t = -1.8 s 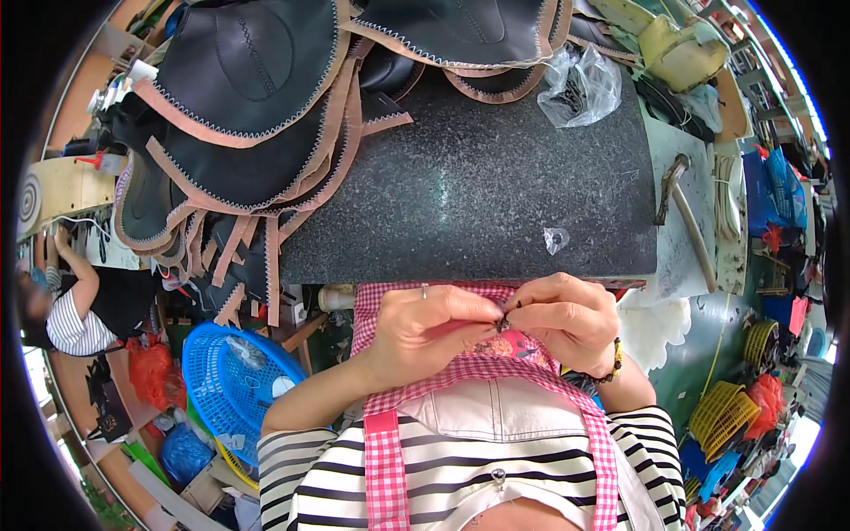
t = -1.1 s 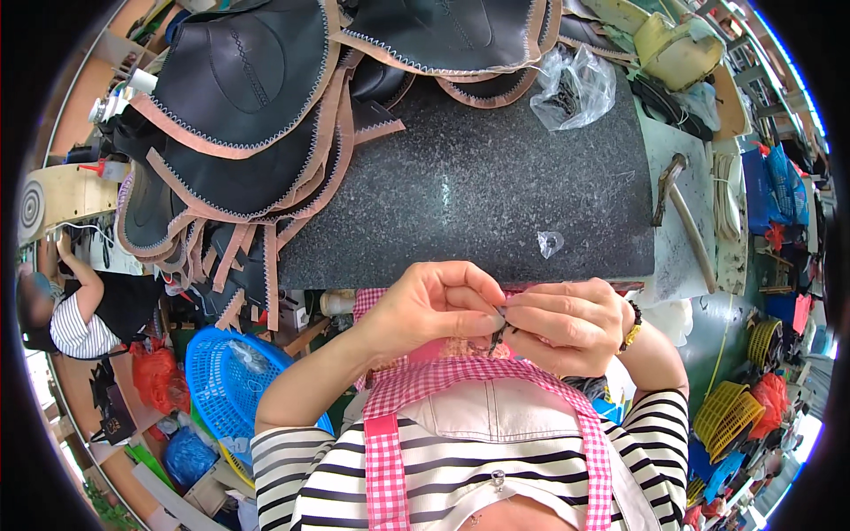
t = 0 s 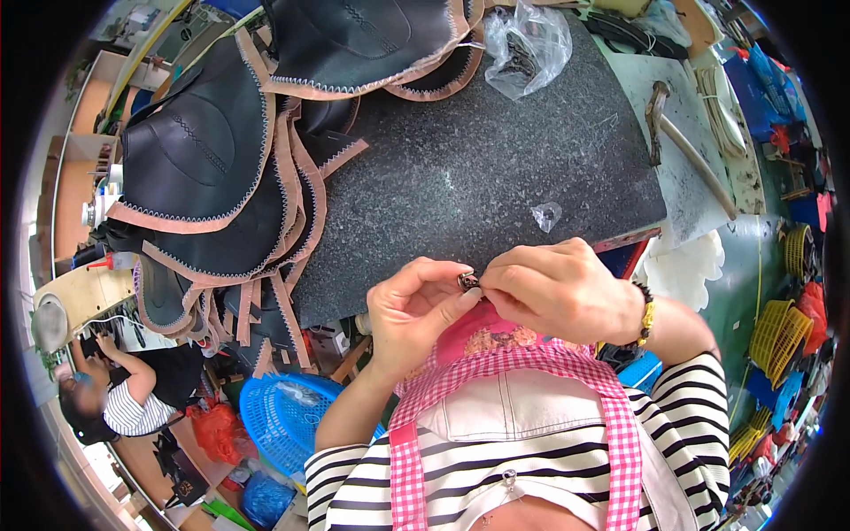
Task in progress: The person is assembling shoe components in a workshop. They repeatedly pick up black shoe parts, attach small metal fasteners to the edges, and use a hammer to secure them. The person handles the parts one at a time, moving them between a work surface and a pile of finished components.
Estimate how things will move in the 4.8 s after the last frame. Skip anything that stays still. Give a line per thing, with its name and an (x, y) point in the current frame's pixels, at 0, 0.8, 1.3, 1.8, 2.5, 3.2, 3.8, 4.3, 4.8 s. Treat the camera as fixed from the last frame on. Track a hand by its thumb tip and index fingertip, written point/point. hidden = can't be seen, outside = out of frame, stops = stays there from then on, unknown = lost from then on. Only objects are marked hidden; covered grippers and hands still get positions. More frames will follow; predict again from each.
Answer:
black leather shoe upper with tan trim: (193, 143) (193, 143) (185, 145) (417, 237) (439, 241) (448, 248) (456, 253) (443, 284) (437, 311)
small dark metal fastener: (467, 281) (537, 235) (572, 194) (422, 291) (448, 293) (466, 304) (481, 304) (495, 352) (499, 373)
left hand: (469, 298)/(465, 268) (365, 155)/(340, 126) (122, 132)/(116, 133) (382, 296)/(363, 259) (439, 303)/(434, 290) (458, 321)/(448, 302) (470, 329)/(461, 309) (488, 378)/(480, 363) (491, 392)/(490, 375)
right hand: (503, 299)/(495, 280) (532, 224)/(537, 222) (572, 191)/(581, 179) (439, 286)/(430, 275) (460, 287)/(458, 276) (472, 300)/(472, 272) (486, 311)/(485, 297) (501, 361)/(507, 346) (508, 381)/(514, 371)

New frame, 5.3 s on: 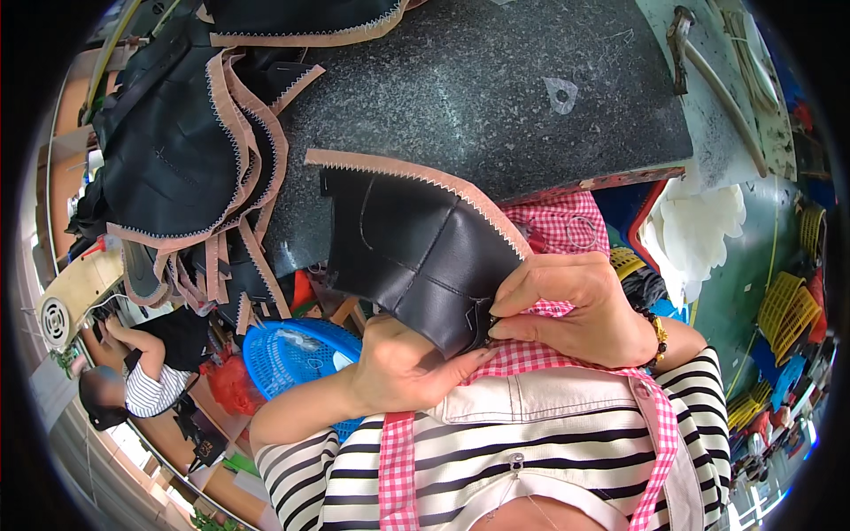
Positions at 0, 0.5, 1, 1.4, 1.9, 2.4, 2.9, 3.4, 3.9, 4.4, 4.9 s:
black leather shoe upper with tan trim: (418, 252) (442, 230) (439, 235) (460, 233) (455, 217) (477, 260) (475, 275) (528, 231) (529, 184) (529, 155) (503, 166)
hammer with wooden handle: (704, 70) (704, 70) (704, 70) (704, 70) (704, 70) (704, 70) (704, 70) (704, 70) (704, 70) (700, 69) (661, 148)
small dark metal fastener: (489, 328) (498, 326) (495, 332) (508, 330) (500, 320) hidden hidden hidden hidden hidden hidden
left hand: (483, 353)/(473, 330) (483, 343)/(450, 350) (485, 346)/(459, 349) (484, 352)/(465, 352) (475, 343)/(480, 315) (449, 294)/(445, 266) (463, 279)/(465, 257) (478, 319)/(472, 315) (480, 290)/(488, 273) (467, 211)/(483, 172) (463, 214)/(484, 172)
right hand: (502, 331)/(504, 314) (509, 328)/(506, 302) (509, 331)/(510, 318) (528, 339)/(523, 337) (516, 318)/(521, 301) (523, 259)/(515, 229) (525, 267)/(525, 254) (568, 306)/(560, 292) (558, 271)/(529, 241) (687, 58)/(693, 41) (645, 162)/(632, 139)

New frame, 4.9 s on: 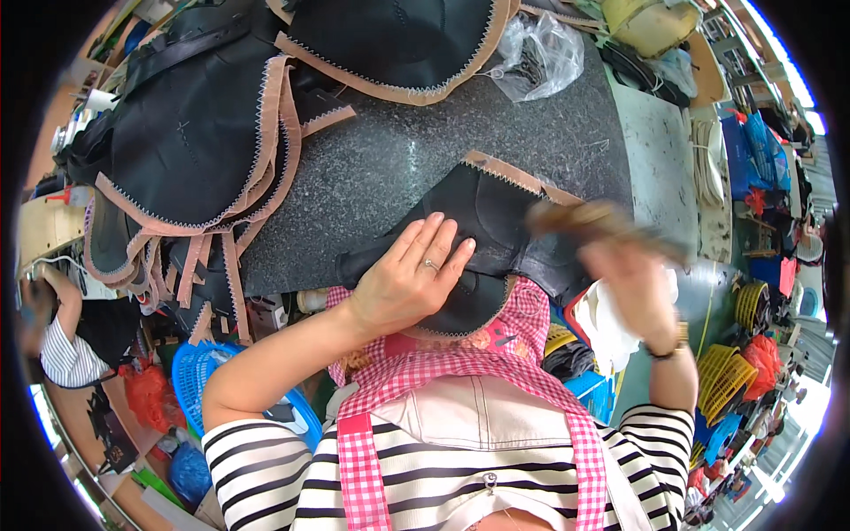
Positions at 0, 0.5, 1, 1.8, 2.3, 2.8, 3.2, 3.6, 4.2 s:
black leather shoe upper with tan trim: (481, 239) (510, 244) (516, 243) (503, 231) (491, 232) (488, 230) outside outside outside
hammer with wooden handle: (614, 242) (524, 311) (509, 312) (547, 271) (525, 260) (578, 212) (666, 179) stops
left hand: (438, 274)/(464, 241) (443, 270)/(461, 245) (445, 266)/(456, 243) (437, 275)/(451, 246) (439, 274)/(442, 254) (436, 266)/(441, 249) outside outside (518, 137)/(511, 132)
right hand: (598, 251)/(591, 232) (517, 309)/(520, 289) (509, 315)/(510, 298) (518, 274)/(533, 257) (513, 275)/(524, 256) (560, 201)/(564, 209) (648, 163)/(656, 154) (597, 109)/(594, 100) (545, 102)/(533, 97)

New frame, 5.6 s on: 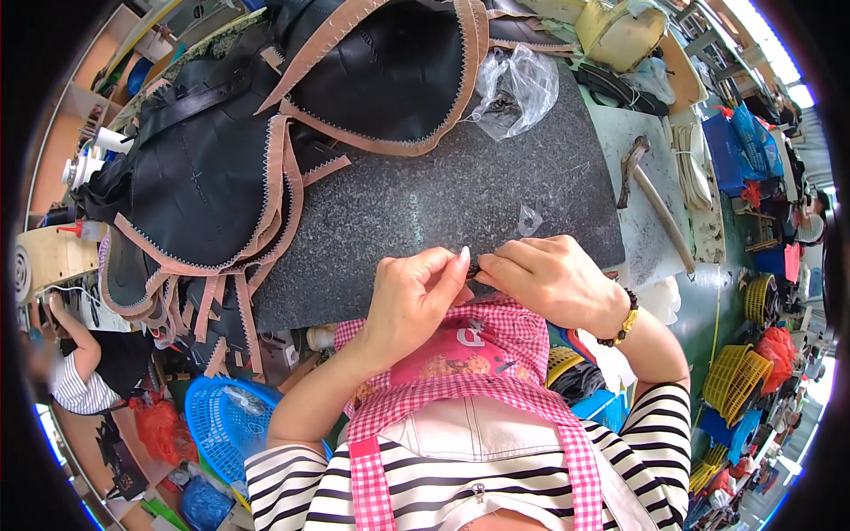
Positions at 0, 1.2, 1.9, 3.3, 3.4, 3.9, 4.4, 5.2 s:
black leather shoe upper with tan trim: (202, 173) (202, 173) (202, 173) (74, 226) (148, 235) (377, 229) (378, 230) (398, 249)
small dark metal fastener: (473, 268) (478, 273) (485, 300) (477, 270) (461, 348) (414, 312) (414, 334) (435, 336)
left hand: (466, 258)/(463, 281) (467, 278)/(463, 268) (469, 293)/(481, 292) unknown
right hand: (494, 285)/(495, 269) (487, 264)/(485, 256) (504, 317)/(486, 298) (483, 293)/(494, 273) (477, 356)/(484, 344) (425, 320)/(425, 308) (429, 327)/(427, 311) (448, 335)/(445, 303)

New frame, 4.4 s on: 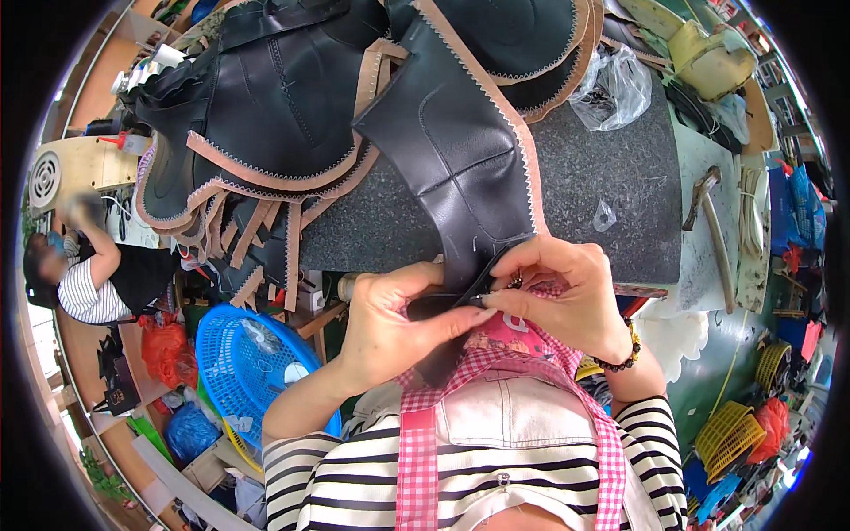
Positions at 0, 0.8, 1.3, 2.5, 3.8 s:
black leather shoe upper with tan trim: (462, 186) (477, 211) (489, 218) (520, 236) (509, 248)
small dark metal fastener: (481, 300) (499, 308) (509, 317) (515, 339) hidden
left hand: (476, 316)/(468, 288) (488, 323)/(486, 300) (503, 335)/(502, 312) (498, 353)/(497, 337) (499, 350)/(501, 330)
right hand: (497, 296)/(500, 279) (510, 310)/(518, 275) (521, 310)/(524, 297) (528, 333)/(532, 317) (540, 311)/(532, 278)

